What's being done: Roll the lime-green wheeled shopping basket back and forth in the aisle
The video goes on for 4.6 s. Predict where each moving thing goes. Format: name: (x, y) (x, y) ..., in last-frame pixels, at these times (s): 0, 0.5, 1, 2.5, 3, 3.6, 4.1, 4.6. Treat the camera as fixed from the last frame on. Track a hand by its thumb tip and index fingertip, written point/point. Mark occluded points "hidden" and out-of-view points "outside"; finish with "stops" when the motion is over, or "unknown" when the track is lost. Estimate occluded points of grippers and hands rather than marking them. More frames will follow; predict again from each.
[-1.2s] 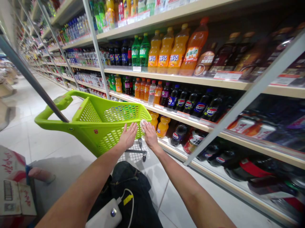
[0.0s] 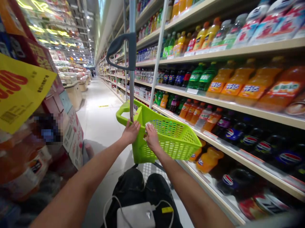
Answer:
lime-green wheeled shopping basket: (161, 135) (155, 138) (152, 138) (151, 138) (155, 140) (156, 141) (157, 142) (158, 143)
crumpled white wipe: (148, 126) (154, 135) (133, 125) (155, 139) (169, 143) (168, 142) (163, 141) (146, 133)
left hand: (136, 132)/(141, 125) (129, 136)/(135, 127) (126, 137)/(129, 127) (138, 145)/(143, 136) (143, 148)/(147, 139) (140, 146)/(145, 137) (133, 142)/(137, 132) (130, 141)/(134, 132)
right hand: (148, 134)/(145, 127) (157, 141)/(154, 133) (133, 134)/(130, 126) (158, 147)/(152, 139) (170, 152)/(165, 144) (168, 151)/(162, 144) (164, 150)/(159, 142) (148, 144)/(142, 135)

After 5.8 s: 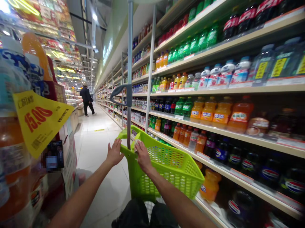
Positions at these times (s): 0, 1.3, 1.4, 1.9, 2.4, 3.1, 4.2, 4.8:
lime-green wheeled shopping basket: (160, 165) (158, 164) (158, 164) (158, 164) (159, 163) (159, 160) (159, 158) (158, 157)
crumpled white wipe: (137, 144) (125, 141) (125, 145) (135, 151) (148, 150) (150, 152) (171, 159) (181, 164)
left hand: (122, 152)/(122, 140) (120, 154)/(121, 140) (120, 155)/(122, 141) (124, 161)/(128, 148) (133, 160)/(138, 151) (145, 165)/(149, 156) (162, 174)/(167, 163) (168, 177)/(173, 167)
right hand: (139, 152)/(134, 144) (128, 151)/(123, 147) (128, 154)/(123, 150) (137, 158)/(133, 153) (147, 160)/(144, 153) (151, 163)/(147, 156) (172, 171)/(166, 163) (183, 175)/(177, 166)

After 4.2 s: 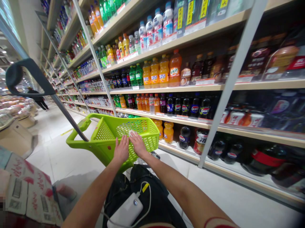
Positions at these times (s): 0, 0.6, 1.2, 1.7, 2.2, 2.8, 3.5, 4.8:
lime-green wheeled shopping basket: (119, 137) (119, 137) (119, 136) (121, 139) (115, 140) (107, 143) (106, 141) (103, 137)
crumpled white wipe: (132, 133) (140, 132) (151, 131) (138, 134) (131, 133) (109, 138) (86, 145) (100, 134)
left hand: (125, 149)/(128, 138) (131, 149)/(134, 139) (129, 149)/(131, 138) (109, 151)/(111, 140) (108, 152)/(105, 140) (76, 154)/(74, 145) (76, 150)/(75, 144) (90, 144)/(87, 136)
right hand: (134, 142)/(129, 138) (143, 140)/(138, 135) (152, 139)/(147, 133) (142, 144)/(135, 137) (133, 140)/(128, 134) (113, 142)/(108, 139) (91, 150)/(83, 146) (103, 141)/(96, 137)

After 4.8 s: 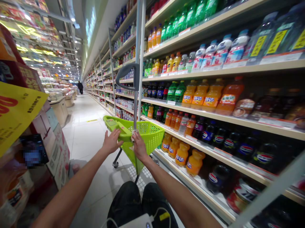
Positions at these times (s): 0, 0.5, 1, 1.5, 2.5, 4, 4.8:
lime-green wheeled shopping basket: (136, 138) (133, 140) (132, 140) (133, 141) (130, 144) (131, 145) (133, 142)
crumpled white wipe: (134, 134) (140, 134) (138, 132) (139, 131) (140, 133) (142, 132) (124, 129)
left hand: (123, 139)/(122, 131) (127, 140)/(127, 130) (131, 144)/(130, 131) (130, 143)/(128, 130) (123, 145)/(121, 131) (118, 151)/(118, 135) (120, 140)/(122, 128)
right hand: (134, 141)/(130, 135) (143, 138)/(138, 131) (142, 141)/(137, 132) (142, 141)/(137, 133) (142, 141)/(137, 132) (142, 136)/(139, 129) (125, 135)/(125, 125)

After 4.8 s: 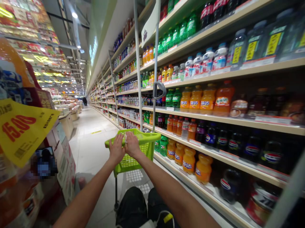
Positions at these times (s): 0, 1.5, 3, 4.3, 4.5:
crumpled white wipe: (126, 136) (107, 143) (131, 140) (133, 136) (136, 138)
left hand: (123, 147)/(124, 136) (106, 149)/(109, 141) (129, 145)/(132, 138) (127, 152)/(121, 139) (129, 152)/(122, 138)
right hand: (127, 142)/(127, 132) (135, 146)/(136, 138) (146, 147)/(145, 139) (128, 147)/(126, 140) (136, 147)/(131, 140)

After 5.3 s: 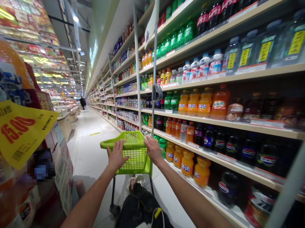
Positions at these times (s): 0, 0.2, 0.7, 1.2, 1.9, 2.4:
crumpled white wipe: (147, 137) (146, 137) (151, 138) (154, 137) (147, 138) (143, 136)
right hand: (148, 145)/(143, 140) (148, 146)/(143, 137) (152, 146)/(147, 138) (154, 146)/(149, 138) (148, 146)/(143, 139) (144, 144)/(139, 137)

